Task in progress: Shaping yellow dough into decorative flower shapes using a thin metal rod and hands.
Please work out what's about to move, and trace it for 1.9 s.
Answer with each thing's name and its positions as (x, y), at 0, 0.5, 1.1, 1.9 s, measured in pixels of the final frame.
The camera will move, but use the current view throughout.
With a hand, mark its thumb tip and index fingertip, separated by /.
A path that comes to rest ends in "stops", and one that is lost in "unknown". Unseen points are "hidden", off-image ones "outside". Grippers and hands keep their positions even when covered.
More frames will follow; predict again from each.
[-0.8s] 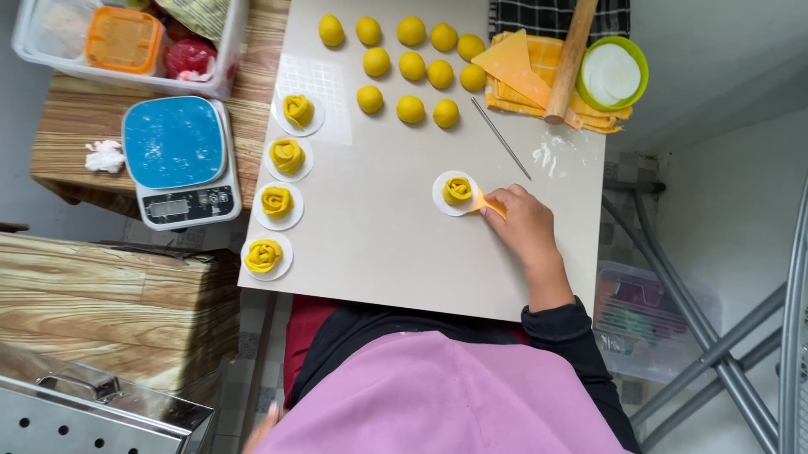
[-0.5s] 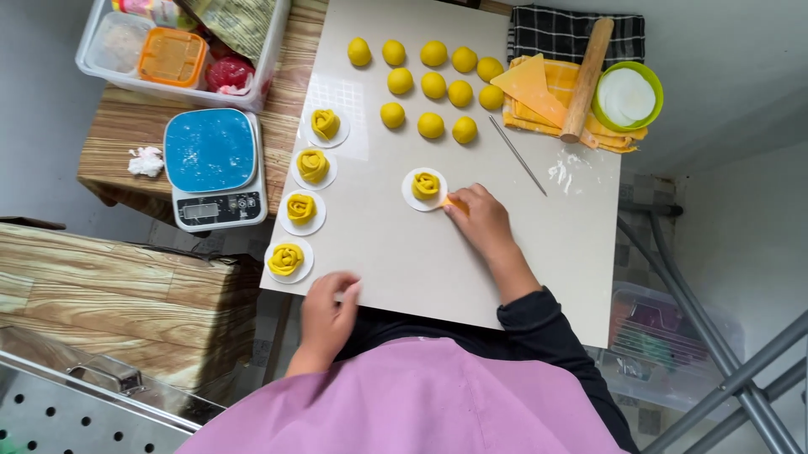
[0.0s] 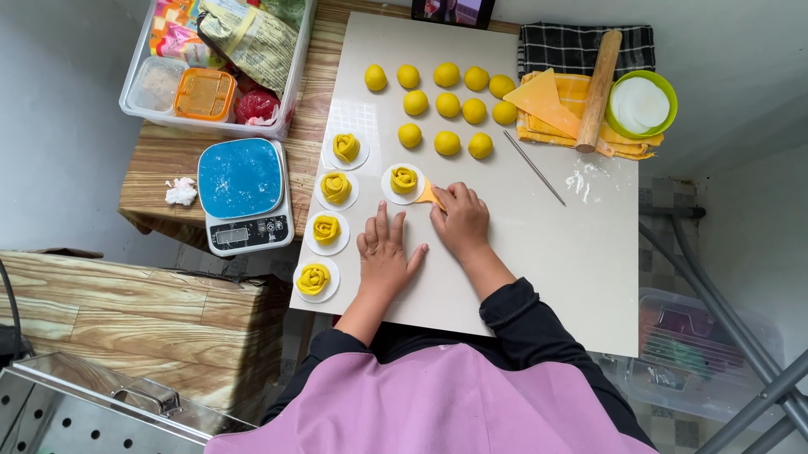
yellow dough rose on white paper round: (403, 182) (399, 180) (403, 181) (393, 133)
small orange plastic spatula: (432, 195) (461, 186) (467, 190) (477, 197)
yellow dough ball: (409, 135) (409, 135) (402, 142) (505, 223)
left hand: (425, 246)/(402, 217) (431, 245)/(403, 210) (435, 234)/(410, 203) (437, 182)/(404, 151)
right hand: (435, 207)/(435, 192) (457, 194)/(456, 174) (399, 145)/(397, 135) (500, 220)/(504, 207)

